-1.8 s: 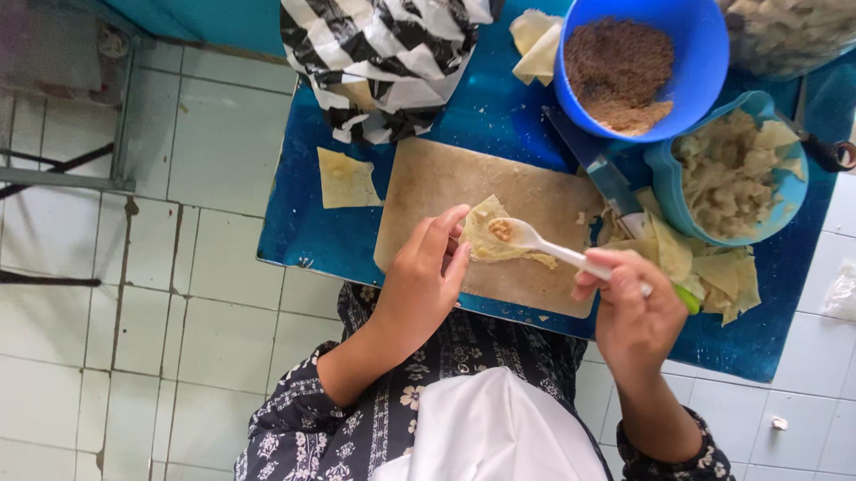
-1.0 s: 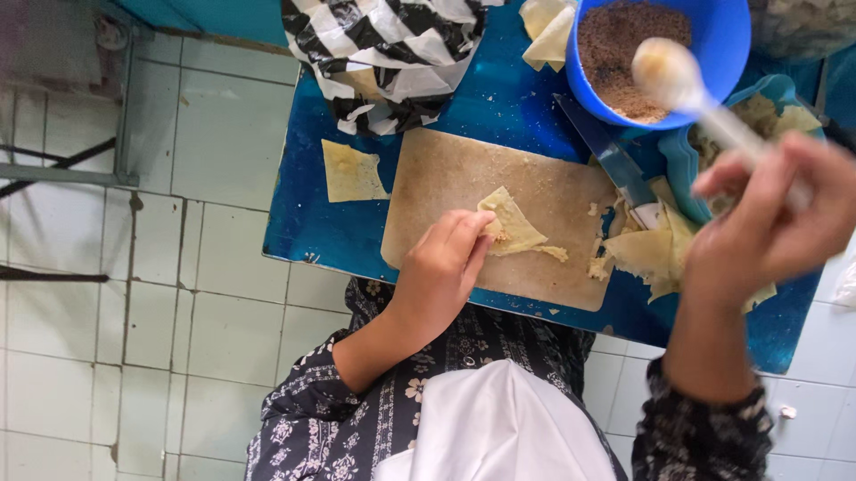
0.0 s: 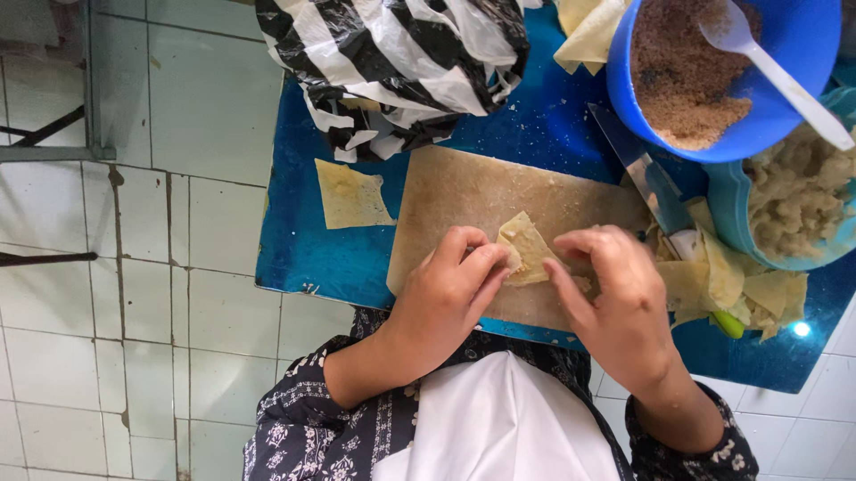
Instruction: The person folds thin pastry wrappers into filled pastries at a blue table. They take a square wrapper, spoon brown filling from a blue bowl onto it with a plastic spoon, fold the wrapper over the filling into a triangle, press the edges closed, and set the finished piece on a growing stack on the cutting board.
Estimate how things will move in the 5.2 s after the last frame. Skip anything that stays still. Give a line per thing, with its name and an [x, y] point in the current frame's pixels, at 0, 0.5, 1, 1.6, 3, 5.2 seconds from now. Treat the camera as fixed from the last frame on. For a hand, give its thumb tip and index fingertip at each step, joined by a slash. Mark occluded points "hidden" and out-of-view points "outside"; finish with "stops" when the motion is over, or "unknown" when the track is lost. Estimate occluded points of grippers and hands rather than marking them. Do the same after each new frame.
pastry wrapper with brown filling: [526, 249] [522, 250] [523, 242] [521, 237] [514, 226] hidden
left hand: [503, 274]/[504, 255] [502, 278]/[505, 256] [488, 293]/[517, 257] [495, 281]/[511, 259] [483, 257]/[503, 229] [426, 220]/[420, 181]
right hand: [551, 264]/[565, 251] [551, 274]/[555, 260] [538, 282]/[529, 262] [527, 268]/[532, 260] [517, 256]/[519, 233] outside

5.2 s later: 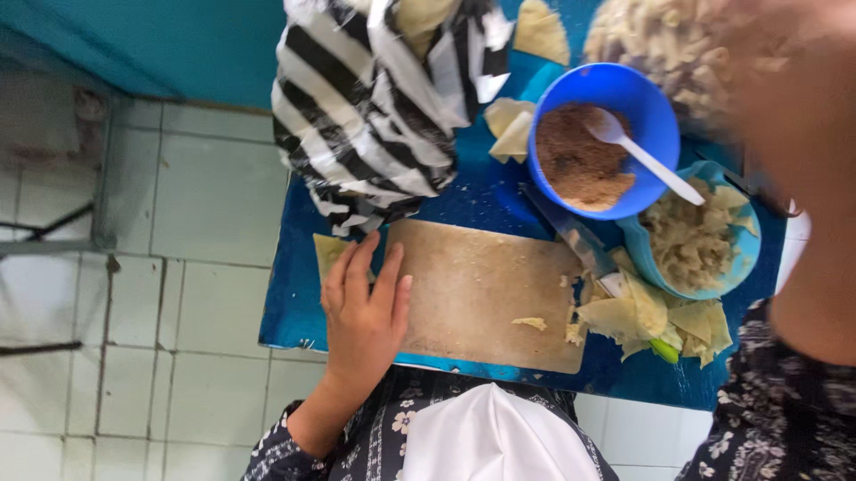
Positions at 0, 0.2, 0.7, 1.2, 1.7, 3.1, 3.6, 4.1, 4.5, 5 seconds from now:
pale yellow pastry wrapper: hidden hidden hidden hidden [476, 329] [468, 351] [470, 304] [455, 267] stops
folded bunch of pastry wrappers: [510, 130] [514, 131] [550, 62] [453, 323] [568, 312] [599, 298] [599, 298] [589, 300] [592, 302] [568, 305]
left hand: [404, 278]/[397, 247] [409, 283]/[403, 252] [437, 305]/[436, 267] [427, 327]/[457, 288] [453, 323]/[484, 282] [479, 333]/[503, 317] [454, 303]/[462, 283] [444, 259]/[423, 230] [500, 299]/[501, 285] [565, 291]/[569, 274]
right hand: [662, 110]/[679, 92] [533, 136]/[532, 113] [565, 60]/[568, 43] [452, 351]/[455, 343] [577, 310]/[584, 300] [505, 342]/[492, 331] [489, 298]/[496, 264] [601, 317]/[585, 297] [617, 304]/[610, 287] [587, 294]/[581, 276]

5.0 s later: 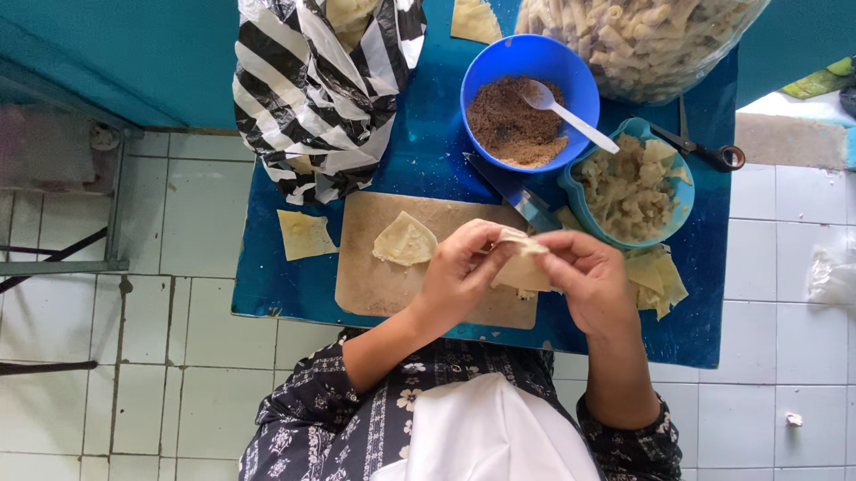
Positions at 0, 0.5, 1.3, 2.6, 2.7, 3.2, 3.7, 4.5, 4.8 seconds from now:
pale yellow pastry wrapper: hidden [578, 238] [430, 293] [406, 248] stops
pale yellow pastry wrapper: hidden hidden hidden [533, 263] [529, 266] [462, 285] [405, 270] [401, 277] [401, 277]
folded bunch of pastry wrappers: [523, 265] [534, 270] [523, 260] hidden hidden hidden hidden [552, 296] [523, 297]
left hand: [516, 249]/[521, 234] [503, 272]/[518, 251] [421, 288]/[434, 280] [433, 279]/[433, 267] [484, 294]/[481, 267] [453, 300]/[456, 278] [399, 272]/[389, 242] [517, 306]/[520, 270] [510, 301]/[510, 287]
right hand: [547, 257]/[539, 241] [605, 236]/[611, 232] [466, 277]/[457, 253] [551, 264]/[553, 260] [566, 261]/[567, 254] [473, 295]/[467, 271] [427, 279]/[434, 267] [592, 286]/[582, 284] [568, 285]/[546, 270]

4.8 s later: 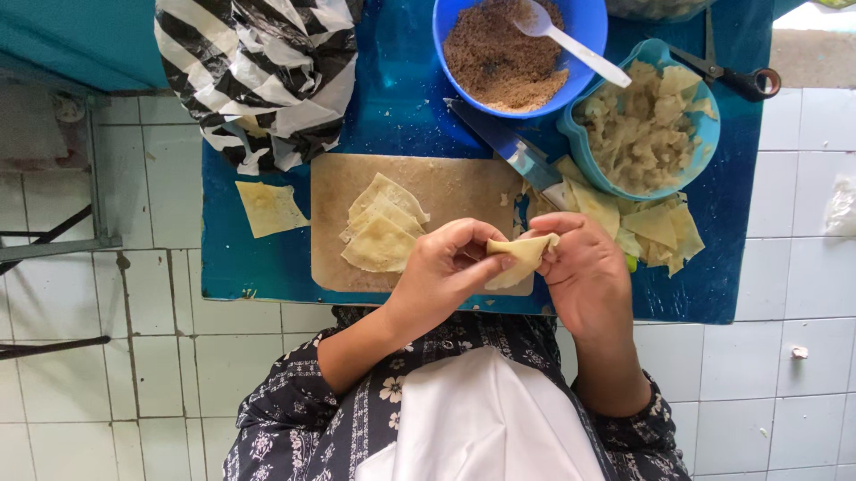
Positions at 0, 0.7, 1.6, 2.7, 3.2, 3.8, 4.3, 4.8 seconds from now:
folded bunch of pastry wrappers: [519, 257] [499, 248] [512, 254] [509, 242] [501, 265] [506, 253] [495, 280] [495, 303]
left hand: [505, 262]/[505, 246] [489, 242]/[498, 233] [490, 263]/[491, 250] [496, 270]/[493, 262] [484, 274]/[476, 271] [493, 283]/[493, 276] [488, 291]/[488, 290] [476, 308]/[467, 302]
right hand: [569, 240]/[545, 224] [495, 285]/[506, 265] [535, 258]/[538, 243] [515, 265]/[541, 228] [517, 282]/[531, 245] [513, 283]/[533, 228] [513, 291]/[529, 230] [532, 300]/[531, 263]

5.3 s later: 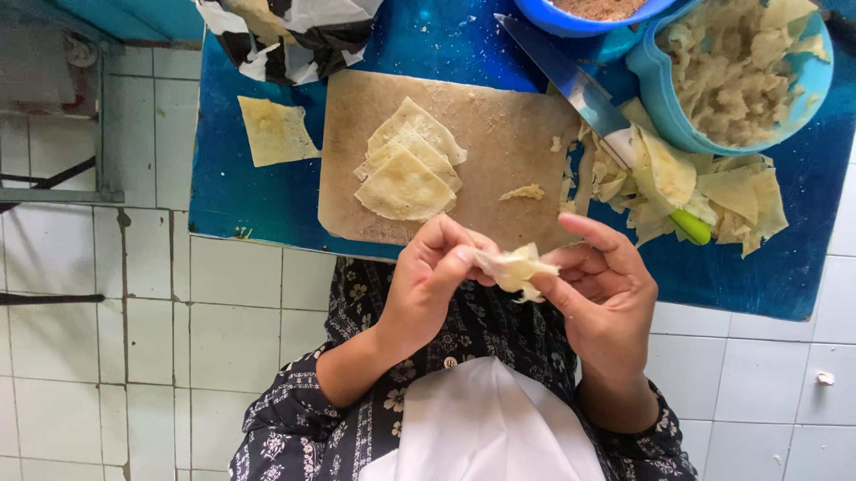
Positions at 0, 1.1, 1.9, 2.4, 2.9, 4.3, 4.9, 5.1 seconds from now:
folded bunch of pastry wrappers: [515, 269] [661, 230] [533, 223] [511, 224] [508, 262] [545, 236] [595, 149] [590, 145]
left hand: [468, 250]/[474, 255] [603, 185]/[607, 159] [526, 213]/[543, 194] [505, 229]/[496, 214] [505, 266]/[508, 246] [522, 226]/[530, 212] [620, 215]/[633, 196] [611, 238]/[633, 205]
right hand: [542, 279]/[567, 221] [706, 208]/[682, 210] [572, 241]/[584, 197] [497, 274]/[513, 202] [513, 293]/[530, 234] [629, 258]/[636, 255] [767, 184]/[778, 144] [801, 177]/[794, 154]

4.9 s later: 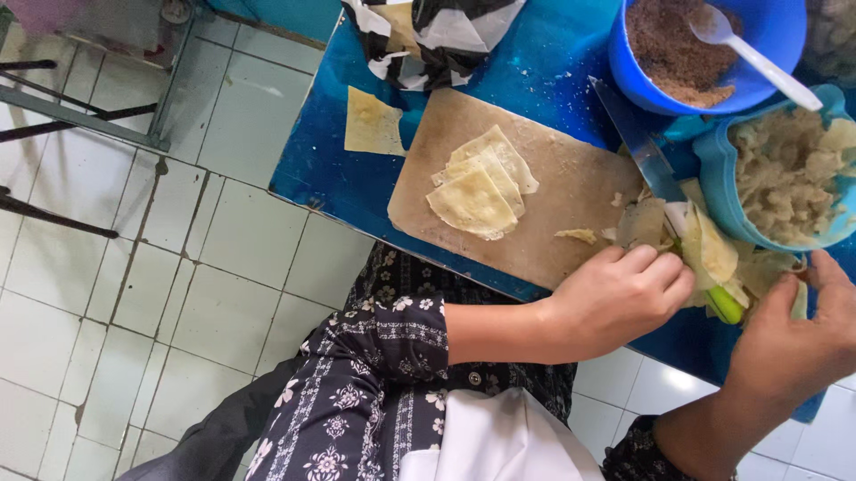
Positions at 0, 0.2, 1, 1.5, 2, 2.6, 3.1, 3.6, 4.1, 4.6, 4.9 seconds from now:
white plastic spoon: [752, 56] [752, 56] [752, 56] [752, 56] [752, 56] [752, 56] [752, 56] [752, 56] [752, 56] [752, 56] [771, 57]
left hand: [654, 296]/[671, 282] [642, 316]/[672, 290] [423, 244]/[420, 243] [369, 226]/[363, 222] [361, 225]/[355, 221] [459, 224]/[465, 201] [457, 230]/[470, 205] [456, 231]/[470, 207] [453, 238]/[465, 213] [448, 221]/[459, 203] [449, 216]/[450, 190]
right hand: [794, 303]/[812, 270] [827, 304]/[824, 282] [766, 258]/[811, 219] [693, 233]/[743, 222] [725, 252]/[783, 206] [535, 229]/[483, 181] [555, 215]/[488, 187] [563, 192]/[504, 148] [773, 295]/[796, 222] [761, 263]/[800, 226] [796, 79]/outside

